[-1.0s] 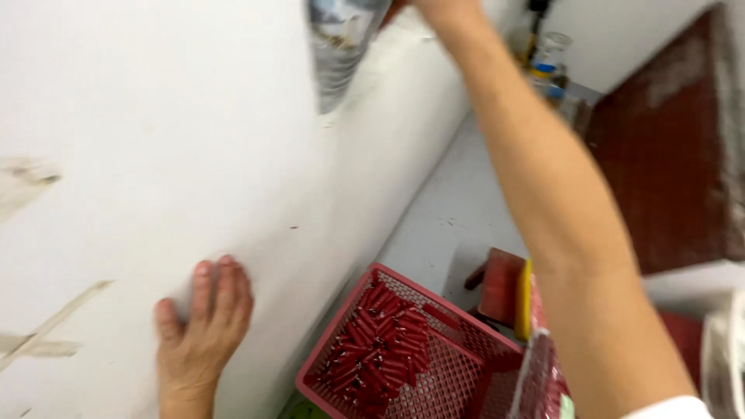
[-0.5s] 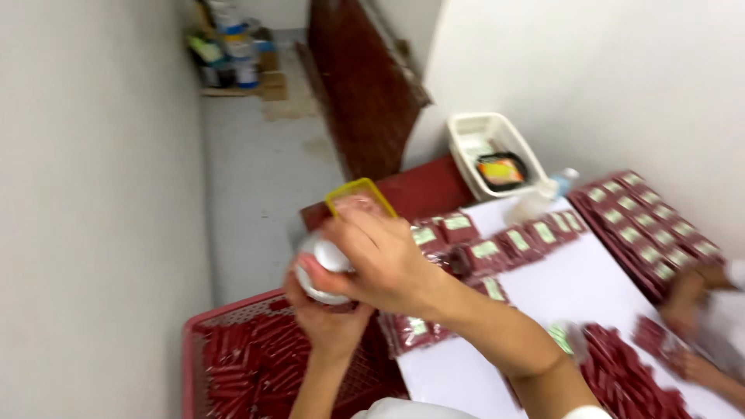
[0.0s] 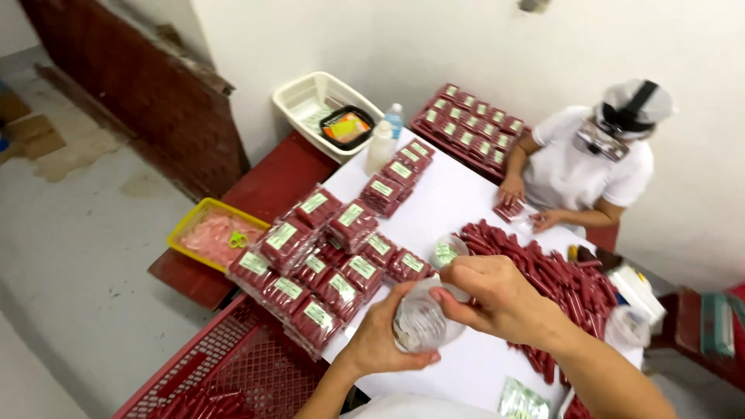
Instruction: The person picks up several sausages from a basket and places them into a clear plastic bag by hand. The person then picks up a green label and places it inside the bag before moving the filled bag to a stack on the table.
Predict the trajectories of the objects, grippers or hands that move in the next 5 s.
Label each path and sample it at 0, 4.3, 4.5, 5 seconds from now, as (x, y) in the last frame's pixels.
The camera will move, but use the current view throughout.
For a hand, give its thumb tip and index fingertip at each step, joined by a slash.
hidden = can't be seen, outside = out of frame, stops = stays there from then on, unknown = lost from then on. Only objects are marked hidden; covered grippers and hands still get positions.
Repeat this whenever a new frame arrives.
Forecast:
clear plastic water bottle: (421, 319) (362, 382) (318, 354) (312, 364)
white bottle cap: hidden hidden (382, 292) (355, 310)
left hand: (434, 358)/(420, 287) outside (344, 388)/(276, 339) (329, 408)/(287, 341)
right hand: (434, 299)/(442, 288) (398, 326)/(385, 295) (390, 307)/(375, 278) (364, 317)/(345, 305)

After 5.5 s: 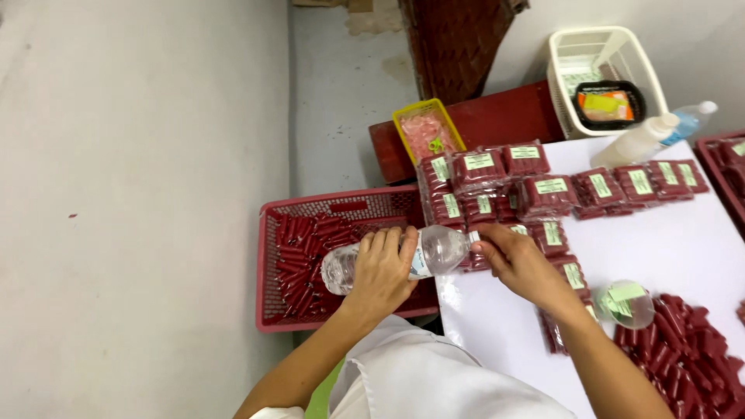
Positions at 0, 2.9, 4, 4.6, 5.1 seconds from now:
left hand: (410, 268)/(414, 229) (401, 322)/(410, 306) (276, 252)/(258, 248) (295, 249)/(288, 239) (342, 242)/(329, 225)
right hand: (475, 240)/(472, 230) (456, 396)/(461, 378) (351, 340)/(353, 330) (345, 311)/(351, 309) (375, 253)/(383, 260)

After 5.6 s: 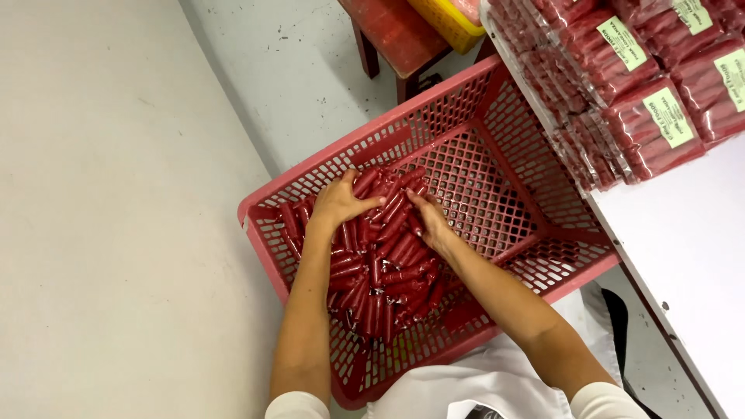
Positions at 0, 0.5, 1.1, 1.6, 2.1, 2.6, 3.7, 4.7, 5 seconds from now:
bunch of red sausages: (387, 204) (403, 191) (461, 216) (723, 258) (724, 214) (712, 210) stops
single red sausage: hidden hidden hidden hidden hidden hidden outside (717, 376) outside
left hand: (386, 202)/(360, 180) (414, 181)/(394, 161) (465, 228)/(442, 184) outside (707, 240)/(735, 203) (453, 242)/(455, 226) outside outside outside
right hand: (406, 188)/(420, 192) (417, 170)/(404, 185) (475, 199)/(462, 212) outside/(729, 258) outside (673, 244)/(669, 235) outside outside outside

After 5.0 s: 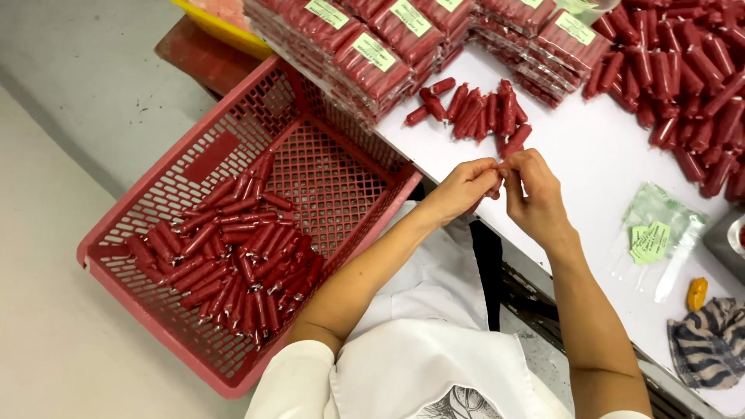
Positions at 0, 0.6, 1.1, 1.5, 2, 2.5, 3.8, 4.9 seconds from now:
single red sausage: (483, 192) (458, 183) (455, 181) (460, 186) (444, 170) (449, 155) stops
bunch of red sausages: hidden hidden hidden hidden hidden hidden (298, 262) (261, 241)
left hand: (498, 176)/(505, 184) (451, 149)/(462, 150) (454, 146)/(465, 150) (446, 150)/(453, 151) (425, 144)/(436, 151) (436, 148)/(440, 137) (276, 278)/(253, 230) (259, 250)/(244, 201)
right hand: (505, 167)/(501, 171) (459, 204)/(474, 182) (458, 197)/(451, 187) (454, 198)/(475, 173) (460, 163)/(445, 182) (448, 158)/(442, 147) (278, 228)/(301, 234) (252, 207)/(262, 215)

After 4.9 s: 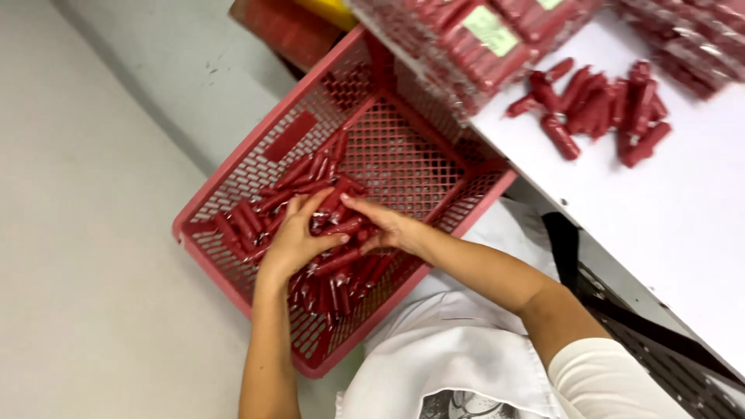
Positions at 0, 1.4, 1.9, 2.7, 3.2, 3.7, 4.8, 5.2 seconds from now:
bunch of red sausages: (338, 221) (629, 78) (632, 100) (632, 100) (632, 100) (632, 100) (632, 100) hidden
bunch of red sausages: hidden hidden hidden (324, 189) (321, 195) (325, 191) (567, 129) (641, 74)
left hand: (350, 244)/(334, 190) (531, 154)/(536, 148) (324, 167)/(317, 156) (300, 173)/(296, 169) (324, 171)/(304, 157) (324, 163)/(320, 161) (597, 139)/(580, 99) (628, 90)/(638, 69)
right hand: (339, 195)/(343, 198) (685, 82)/(709, 50) (409, 240)/(398, 231) (350, 199)/(349, 202) (328, 192)/(341, 187) (329, 168)/(327, 182) (574, 123)/(570, 137) (660, 89)/(671, 68)

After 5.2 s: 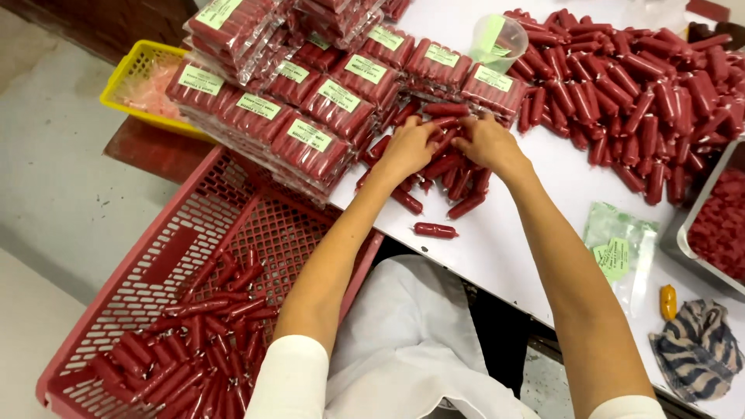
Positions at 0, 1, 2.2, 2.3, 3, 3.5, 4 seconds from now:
bunch of red sausages: (443, 134) (430, 144) stops
clear plastic bag: hidden (624, 261) (695, 347) (682, 333) (404, 257) (324, 279) (345, 270)
small handful of red sausages: hidden (456, 215) (456, 215) (456, 215) (456, 215) (438, 213) (468, 204)
left hand: (437, 146)/(439, 131) (417, 290)/(425, 288) (624, 307)/(629, 301) (618, 302)/(622, 302) (384, 269)/(378, 267) (322, 285)/(325, 279) (340, 275)/(341, 270)
right hand: (454, 142)/(458, 126) (542, 224)/(545, 214) (730, 379)/(722, 367) (723, 365)/(715, 363) (440, 250)/(439, 250) (408, 227)/(409, 203) (466, 227)/(456, 224)

